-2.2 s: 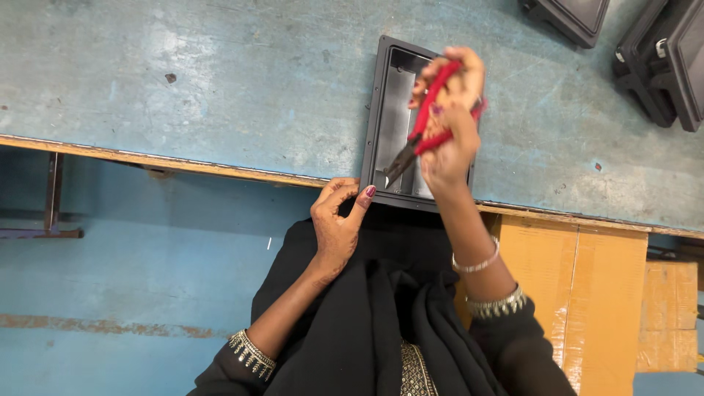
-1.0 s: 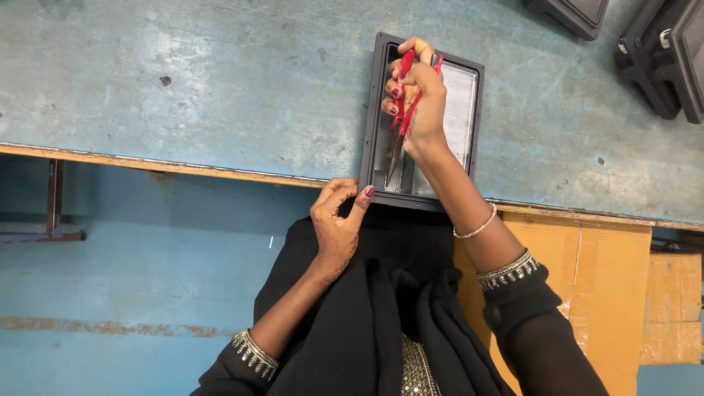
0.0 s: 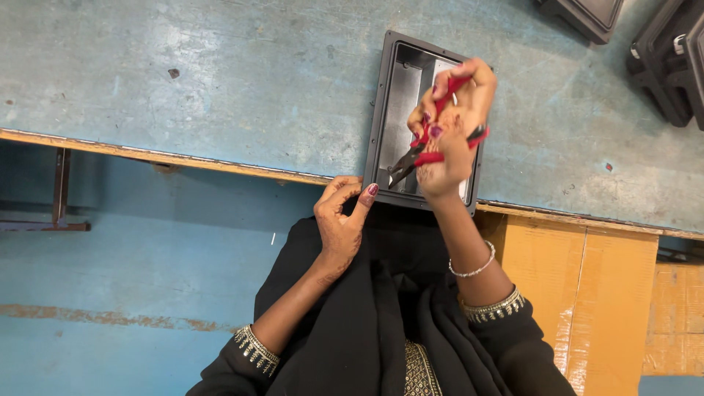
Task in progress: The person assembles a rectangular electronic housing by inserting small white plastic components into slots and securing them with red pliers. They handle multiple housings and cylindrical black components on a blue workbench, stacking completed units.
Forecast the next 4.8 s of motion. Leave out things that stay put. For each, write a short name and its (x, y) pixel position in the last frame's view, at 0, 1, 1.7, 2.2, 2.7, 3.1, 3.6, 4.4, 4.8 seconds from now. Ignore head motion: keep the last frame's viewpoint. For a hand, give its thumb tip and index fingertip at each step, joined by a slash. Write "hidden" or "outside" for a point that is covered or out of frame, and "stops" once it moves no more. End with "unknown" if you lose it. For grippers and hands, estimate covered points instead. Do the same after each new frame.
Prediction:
red-handled pliers: (427, 145) (433, 164) (414, 116) (440, 149) (447, 168) (435, 168) (434, 163) (453, 156) (447, 154)
left hand: (374, 189)/(368, 188) (375, 188)/(369, 189) (376, 188)/(369, 191) (378, 189)/(371, 188) (377, 191)/(371, 190) (377, 190)/(371, 189) (376, 189)/(367, 188) (451, 153)/(451, 140) (451, 140)/(447, 138)
right hand: (439, 123)/(458, 76) (434, 157)/(467, 99) (424, 63)/(424, 43) (458, 138)/(489, 77) (472, 168)/(509, 107) (440, 179)/(480, 100) (416, 166)/(443, 129) (459, 168)/(552, 74) (444, 173)/(540, 87)

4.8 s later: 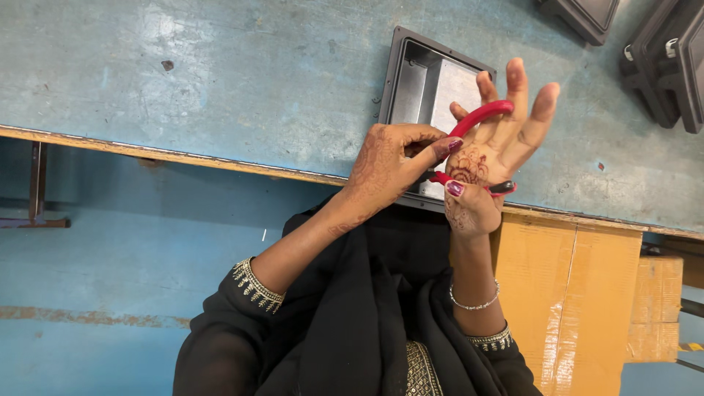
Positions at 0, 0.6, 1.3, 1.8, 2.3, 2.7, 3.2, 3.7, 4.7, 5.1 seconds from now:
red-handled pliers: (451, 160) (447, 161) (439, 167) (433, 168) (429, 141) (419, 125) (413, 115) (448, 139) (567, 157) (582, 157)
black rectangular housing: (436, 121) (436, 121) (436, 121) (430, 118) (430, 118) (432, 123) (436, 133) (433, 142) (430, 123) (428, 128)
left hand: (455, 145)/(450, 142) (452, 147)/(445, 142) (389, 171)/(362, 149) (381, 188)/(371, 190) (380, 187)/(372, 192) (381, 189)/(373, 192) (381, 193)/(371, 198) (374, 193)/(364, 179) (346, 167)/(348, 148) (346, 170)/(350, 155)
right hand: (450, 182)/(550, 94) (450, 182)/(513, 101) (448, 174)/(494, 95) (443, 171)/(470, 110) (444, 116)/(451, 63) (436, 74)/(429, 39) (421, 60)/(414, 39) (476, 106)/(492, 70) (509, 150)/(535, 134) (470, 138)/(495, 111)

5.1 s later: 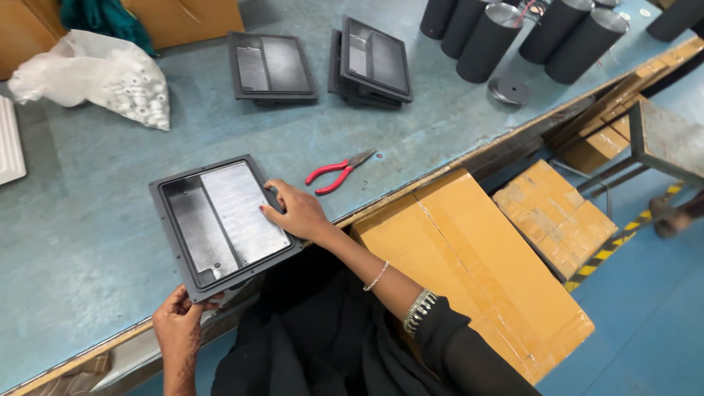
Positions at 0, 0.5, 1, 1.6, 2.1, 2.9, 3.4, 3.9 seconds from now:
black rectangular housing: (223, 224) (224, 220) (232, 217) (264, 170) (291, 194) (295, 195) (234, 210) (230, 218)
left hand: (204, 293)/(204, 279) (206, 285)/(203, 275) (205, 286)/(202, 268) (283, 213)/(268, 192) unknown
right hand: (262, 210)/(268, 185) (261, 203)/(268, 184) (265, 197)/(272, 181) (302, 183)/(296, 182) (306, 175)/(293, 178) (315, 172)/(296, 173) (289, 187)/(273, 170) (296, 228)/(294, 179)

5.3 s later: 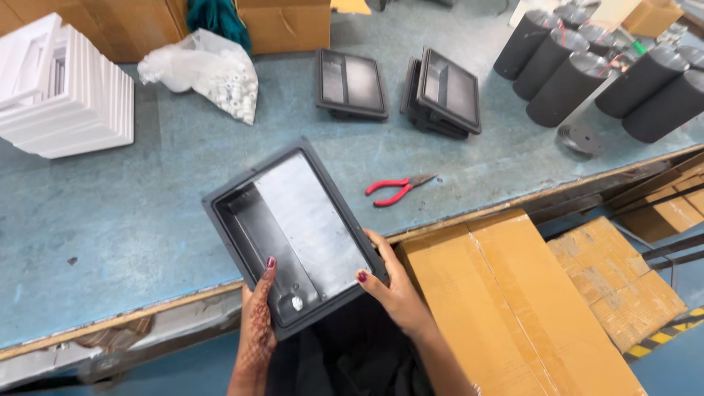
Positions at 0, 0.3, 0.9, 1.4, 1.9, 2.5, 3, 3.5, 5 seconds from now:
red-handled pliers: (401, 187) (401, 187) (401, 187) (401, 187) (387, 186) stops
black rectangular housing: (295, 236) (323, 213) (350, 81) (349, 86) (352, 77) stops
left hand: (271, 266)/(273, 259) (263, 231)/(279, 228) (273, 219)/(274, 230) (268, 221)/(268, 234) stops
right hand: (362, 274)/(365, 232) (391, 224)/(388, 219) (383, 97)/(382, 99) (373, 107)/(387, 103) (353, 188)/(362, 163) (359, 188)/(372, 163) (364, 195)/(372, 161) (366, 196)/(370, 160) (365, 195)/(365, 171)

